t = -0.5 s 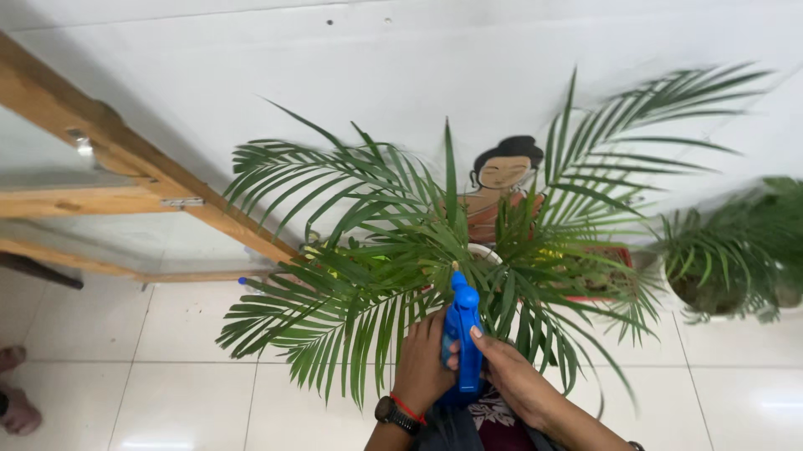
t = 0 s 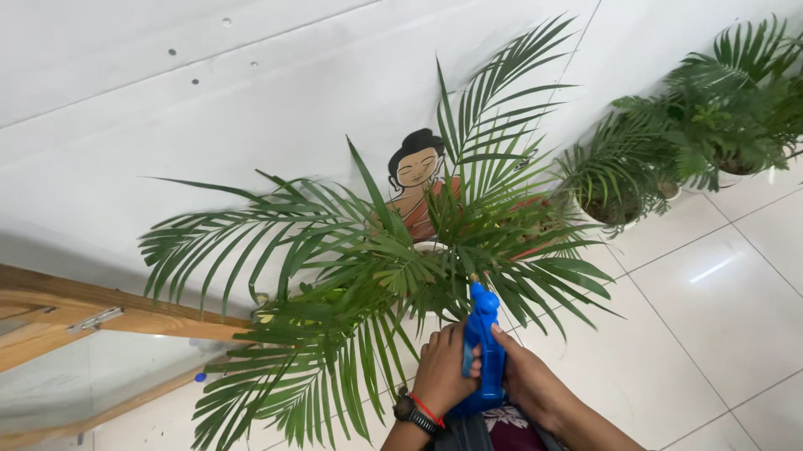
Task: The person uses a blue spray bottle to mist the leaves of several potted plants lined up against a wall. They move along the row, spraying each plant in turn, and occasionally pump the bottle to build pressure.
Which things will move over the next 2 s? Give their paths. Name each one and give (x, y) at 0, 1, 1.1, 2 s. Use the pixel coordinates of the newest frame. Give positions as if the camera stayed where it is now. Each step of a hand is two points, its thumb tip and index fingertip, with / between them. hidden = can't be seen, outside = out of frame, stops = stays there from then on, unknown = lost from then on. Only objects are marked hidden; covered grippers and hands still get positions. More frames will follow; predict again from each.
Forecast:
blue spray bottle: (483, 355) (609, 295) (631, 287) (728, 204)
left hand: (474, 379)/(465, 317) (607, 321)/(586, 270) (630, 315)/(607, 259) (715, 224)/(723, 165)
right hand: (497, 332)/(480, 358) (625, 289)/(609, 314) (650, 282)/(636, 307) (763, 193)/(725, 209)

